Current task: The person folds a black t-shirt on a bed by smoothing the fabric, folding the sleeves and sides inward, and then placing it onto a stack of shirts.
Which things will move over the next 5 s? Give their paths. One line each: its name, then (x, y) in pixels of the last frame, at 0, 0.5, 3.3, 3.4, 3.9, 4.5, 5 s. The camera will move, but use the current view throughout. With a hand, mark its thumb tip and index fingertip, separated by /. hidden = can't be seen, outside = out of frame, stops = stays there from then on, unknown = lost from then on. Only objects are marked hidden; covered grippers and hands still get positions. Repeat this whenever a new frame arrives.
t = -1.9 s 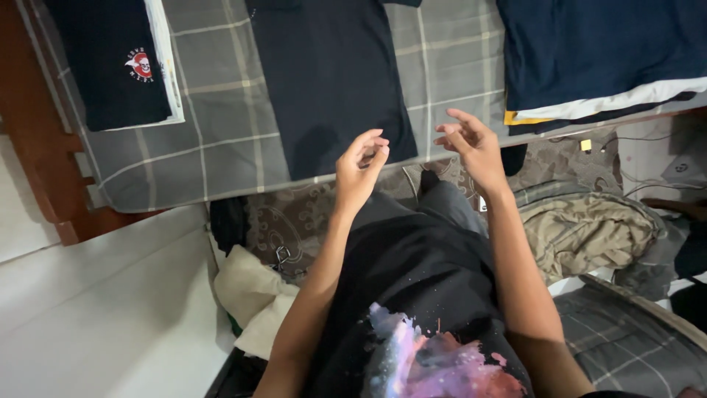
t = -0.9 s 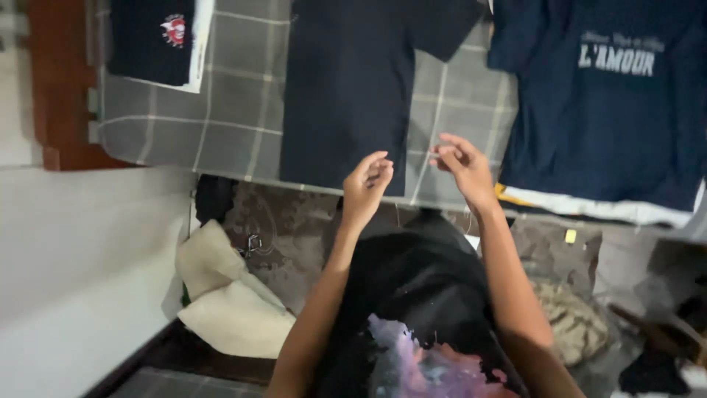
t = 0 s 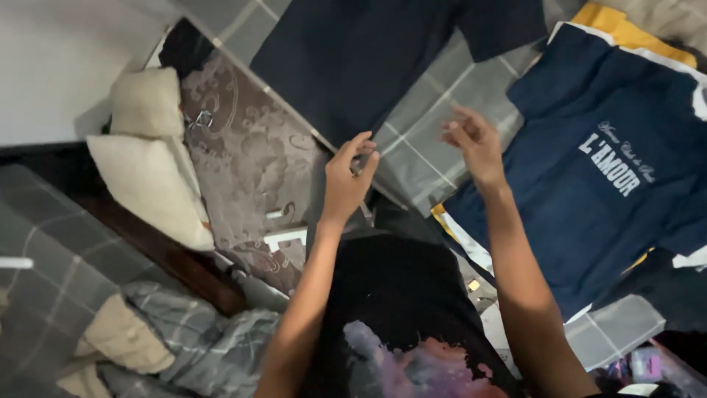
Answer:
plain black t-shirt: (365, 46) (365, 46) outside outside outside outside outside
left hand: (376, 154)/(371, 133) (399, 145)/(396, 131) outside outside outside outside outside
right hand: (454, 125)/(453, 108) (500, 88)/(500, 74) outside outside outside outside outside

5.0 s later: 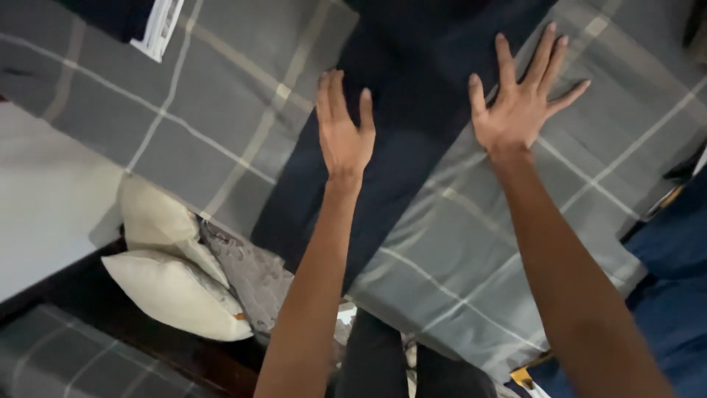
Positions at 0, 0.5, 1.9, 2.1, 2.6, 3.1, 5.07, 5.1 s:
plain black t-shirt: (403, 99) (422, 74) (436, 48) (431, 46) (420, 40) (392, 55) hidden hidden
left hand: (369, 93)/(341, 68) (415, 6)/outside outside unknown
right hand: (471, 74)/(498, 39) (468, 65)/(501, 30) (475, 61)/(522, 30) (474, 61)/(519, 31) (473, 64)/(515, 36) (469, 63)/(514, 37) (476, 70)/(519, 47) (476, 70)/(519, 47)

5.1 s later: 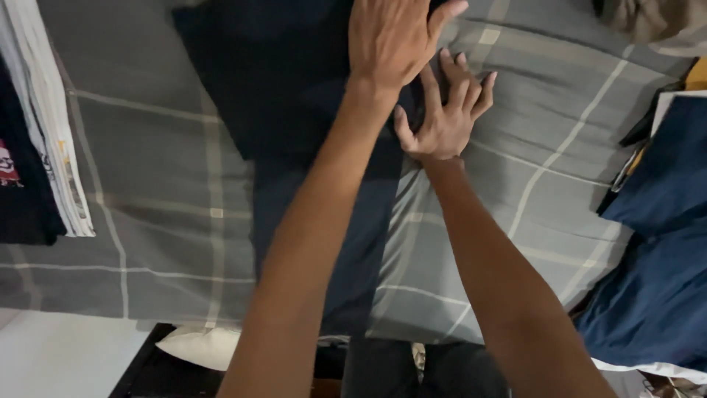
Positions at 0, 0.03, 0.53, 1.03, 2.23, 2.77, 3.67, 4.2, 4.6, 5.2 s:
plain black t-shirt: hidden hidden (319, 136) (343, 132) (296, 154) (309, 171) (302, 185) (338, 176) (343, 176) (360, 167)
right hand: (396, 103)/(425, 62) (396, 103)/(425, 62) (387, 107)/(417, 63) (393, 103)/(420, 62) (394, 111)/(420, 64) (399, 112)/(426, 66) (407, 109)/(434, 69) (403, 124)/(432, 76) (405, 126)/(432, 80) (411, 126)/(436, 81)

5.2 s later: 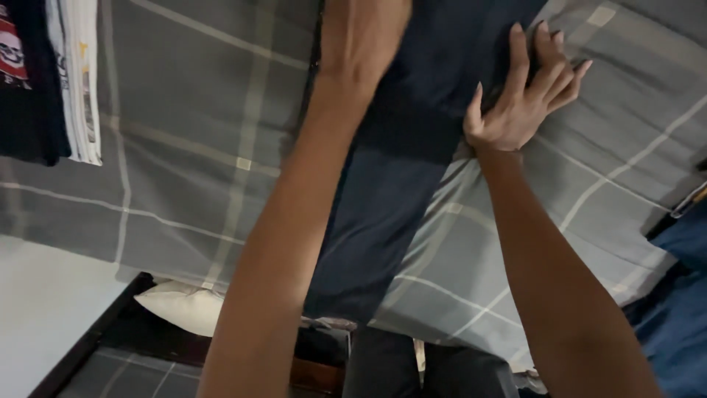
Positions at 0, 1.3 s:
left hand: outside/(401, 8) (378, 88)/(378, 81)
right hand: (479, 80)/(520, 29) (510, 70)/(528, 30)

